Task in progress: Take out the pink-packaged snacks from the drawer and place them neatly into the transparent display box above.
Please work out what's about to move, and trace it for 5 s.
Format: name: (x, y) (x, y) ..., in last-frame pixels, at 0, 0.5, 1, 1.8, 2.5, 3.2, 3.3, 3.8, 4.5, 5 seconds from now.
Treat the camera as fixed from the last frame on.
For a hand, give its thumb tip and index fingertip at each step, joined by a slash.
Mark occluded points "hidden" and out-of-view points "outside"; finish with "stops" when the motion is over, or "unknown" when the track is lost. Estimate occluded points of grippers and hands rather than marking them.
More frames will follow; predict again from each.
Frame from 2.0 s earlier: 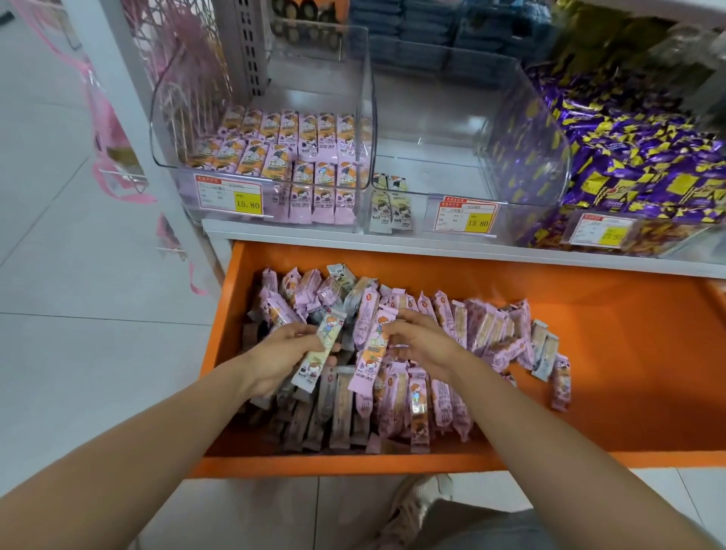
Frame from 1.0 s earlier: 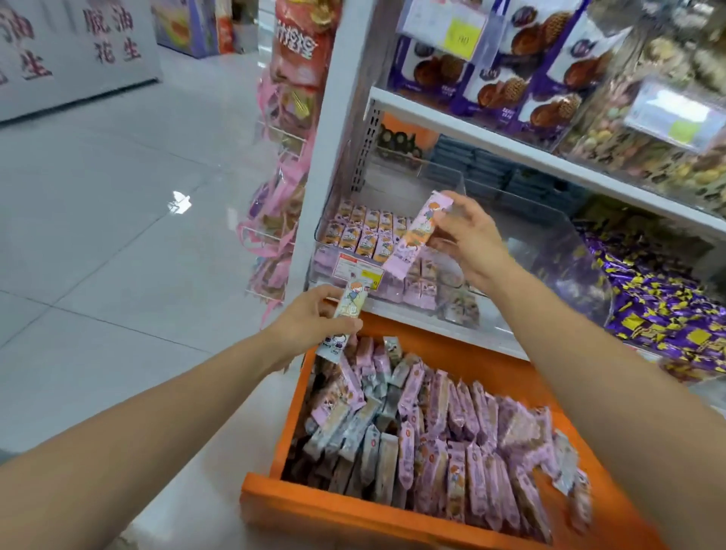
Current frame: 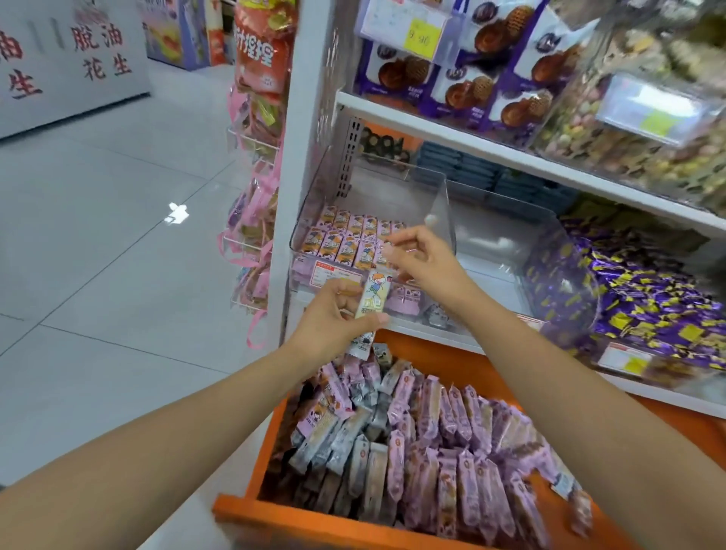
pale green snack bar: (372, 302) (508, 264) (474, 294) (470, 301) stops
pair of pink snack bars: hidden hidden hidden hidden (414, 397) (421, 387) (423, 384) (419, 390) (395, 341) (415, 235)
left hand: (387, 314)/(365, 292) (469, 295)/(460, 266) (442, 320)/(455, 272) (410, 367)/(417, 364) (405, 407)/(392, 412) (418, 409)/(409, 383) (425, 399)/(411, 376) (424, 385)/(411, 371) (401, 333)/(385, 338) (354, 270)/(366, 259)
right hand: (383, 250)/(389, 243) (512, 244)/(515, 235) (470, 285)/(472, 278) (460, 323)/(454, 329) (426, 386)/(438, 393) (445, 376)/(437, 375) (445, 378)/(437, 369) (429, 377)/(431, 377) (388, 304)/(392, 285) (418, 216)/(415, 202)

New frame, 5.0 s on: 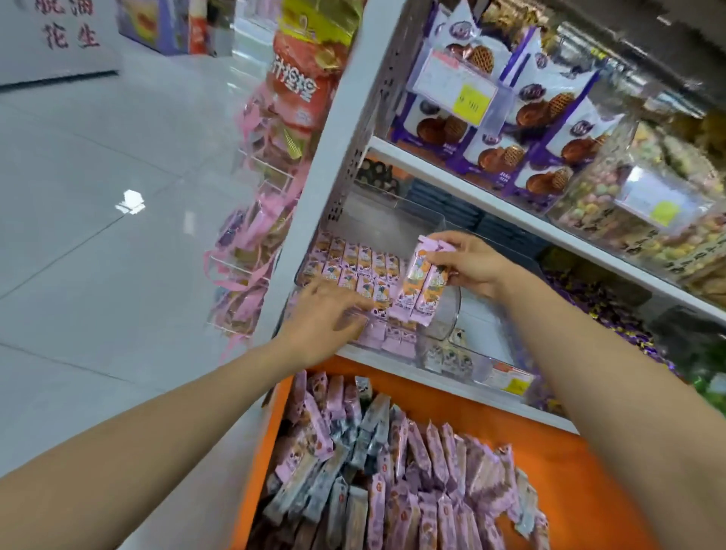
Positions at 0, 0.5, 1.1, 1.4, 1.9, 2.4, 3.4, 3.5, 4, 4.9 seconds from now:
pair of pink snack bars: (422, 280) (412, 308) (409, 309) (406, 315) stops
pair of pink snack bars: hidden hidden hidden hidden hidden hidden (412, 520) (410, 520) (410, 517) (383, 476)
left hand: (363, 314)/(374, 302) (352, 313)/(368, 312) (353, 316)/(367, 310) (352, 318)/(369, 313) (339, 383)/(346, 378) (305, 450)/(301, 405) (391, 508)/(407, 475) (393, 513)/(409, 479) (409, 506)/(404, 480) (388, 459)/(376, 430)
right hand: (426, 261)/(423, 246) (408, 290)/(403, 278) (412, 303)/(405, 279) (410, 298)/(399, 277) (407, 361)/(398, 357) (393, 500)/(393, 472) (424, 502)/(417, 478) (425, 503)/(418, 481) (423, 498)/(419, 486) (395, 448)/(397, 423)

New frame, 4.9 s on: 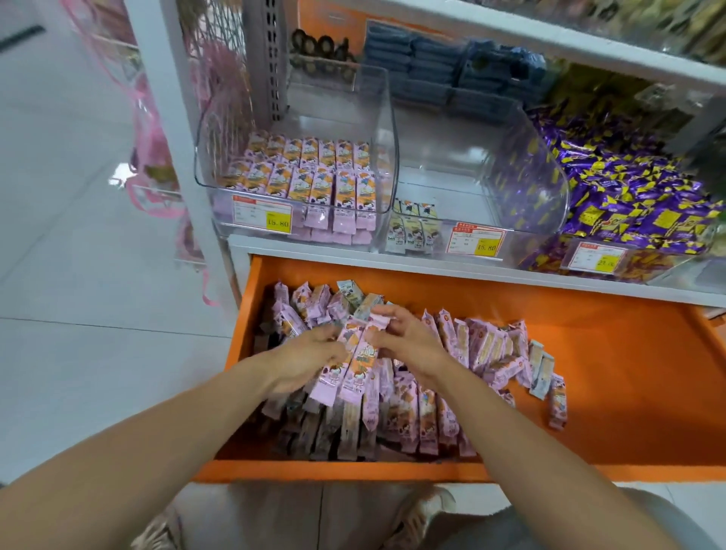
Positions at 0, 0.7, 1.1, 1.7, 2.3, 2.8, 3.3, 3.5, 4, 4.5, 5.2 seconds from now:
pair of pink snack bars: (351, 362) (287, 205) (279, 144) (260, 156) (271, 131) (266, 144) (259, 140) stops
left hand: (355, 346)/(350, 324) (228, 204)/(246, 182) (206, 249)/(234, 190) (210, 250)/(235, 189) (213, 222)/(232, 185) (219, 219)/(232, 188) (216, 246)/(233, 191) (237, 252)/(251, 201) (356, 355)/(360, 352) (381, 375)/(358, 378) (375, 337)/(372, 340)
right hand: (362, 336)/(368, 313) (286, 171)/(293, 159) (280, 115)/(294, 113) (256, 130)/(265, 129) (266, 104)/(277, 96) (265, 118)/(271, 128) (267, 137)/(271, 134) (266, 138)/(257, 134) (415, 326)/(422, 336) (429, 384)/(455, 379) (419, 339)/(424, 322)

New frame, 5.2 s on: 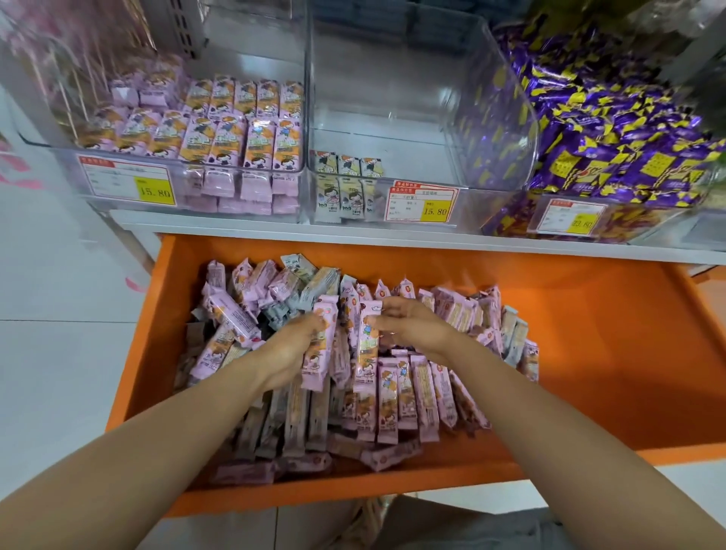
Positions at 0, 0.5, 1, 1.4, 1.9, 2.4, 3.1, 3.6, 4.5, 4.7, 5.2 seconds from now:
pair of pink snack bars: (344, 344) (318, 338) (201, 280) (158, 50) (209, 61) (214, 85) (198, 82) stops
pair of pink snack bars: hidden hidden hidden hidden hidden hidden hidden (376, 401) (381, 372) (374, 358) (307, 335)
left hand: (321, 320)/(322, 321) (325, 333)/(321, 311) (153, 231)/(181, 240) (94, 213)/(118, 153) (120, 201)/(131, 151) (115, 191)/(127, 147) (139, 212)/(149, 165) (323, 351)/(331, 343) (378, 374)/(366, 346) (374, 344)/(359, 329) (321, 322)/(310, 296)
right hand: (368, 321)/(379, 299) (329, 309)/(327, 299) (193, 231)/(209, 220) outside/(165, 5) (201, 19)/(213, 22) (187, 50)/(236, 60) (166, 78)/(159, 85) (381, 325)/(383, 330) (385, 358)/(392, 341) (382, 331)/(387, 314) (318, 295)/(326, 303)

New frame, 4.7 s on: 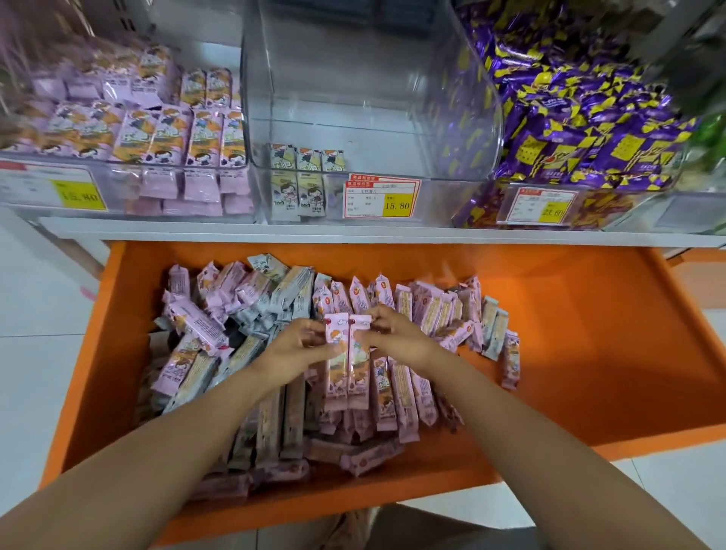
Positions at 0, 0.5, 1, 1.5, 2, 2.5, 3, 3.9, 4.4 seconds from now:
pair of pink snack bars: (347, 361) (264, 344) (82, 311) outside (170, 38) (200, 64) (202, 69) (191, 73) (191, 73)
left hand: (346, 347)/(332, 331) (280, 330)/(271, 301) (93, 274)/(107, 242) (12, 216)/(50, 161) (41, 216)/(47, 153) (42, 204)/(57, 152) (41, 212)/(60, 155) (261, 328)/(272, 325) (356, 371)/(353, 350)
right hand: (355, 332)/(361, 313) (277, 301)/(286, 309) (36, 252)/(162, 216) outside outside (190, 38)/(209, 48) (176, 58)/(226, 47) (296, 270)/(298, 281) (387, 371)/(396, 343)

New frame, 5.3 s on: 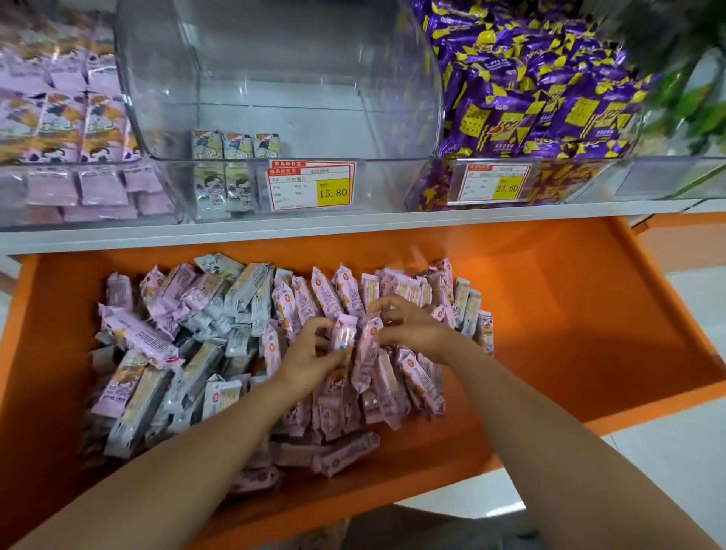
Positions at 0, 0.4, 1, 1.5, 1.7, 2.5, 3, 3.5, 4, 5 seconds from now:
pink snack bar: (339, 354) (294, 354) (153, 364) outside outside outside outside outside outside outside
pink snack bar: (366, 353) (322, 351) (175, 371) outside outside (4, 89) (27, 109) (63, 42) (109, 57) outside
left hand: (345, 351)/(336, 327) (306, 339)/(308, 330) (150, 332)/(167, 317) outside/(6, 317) outside outside outside outside outside outside
right hand: (374, 336)/(367, 316) (343, 331)/(328, 304) (169, 328)/(180, 294) outside outside outside/(35, 34) (49, 145)/(69, 105) (77, 58)/(89, 31) (111, 69)/(133, 78) outside

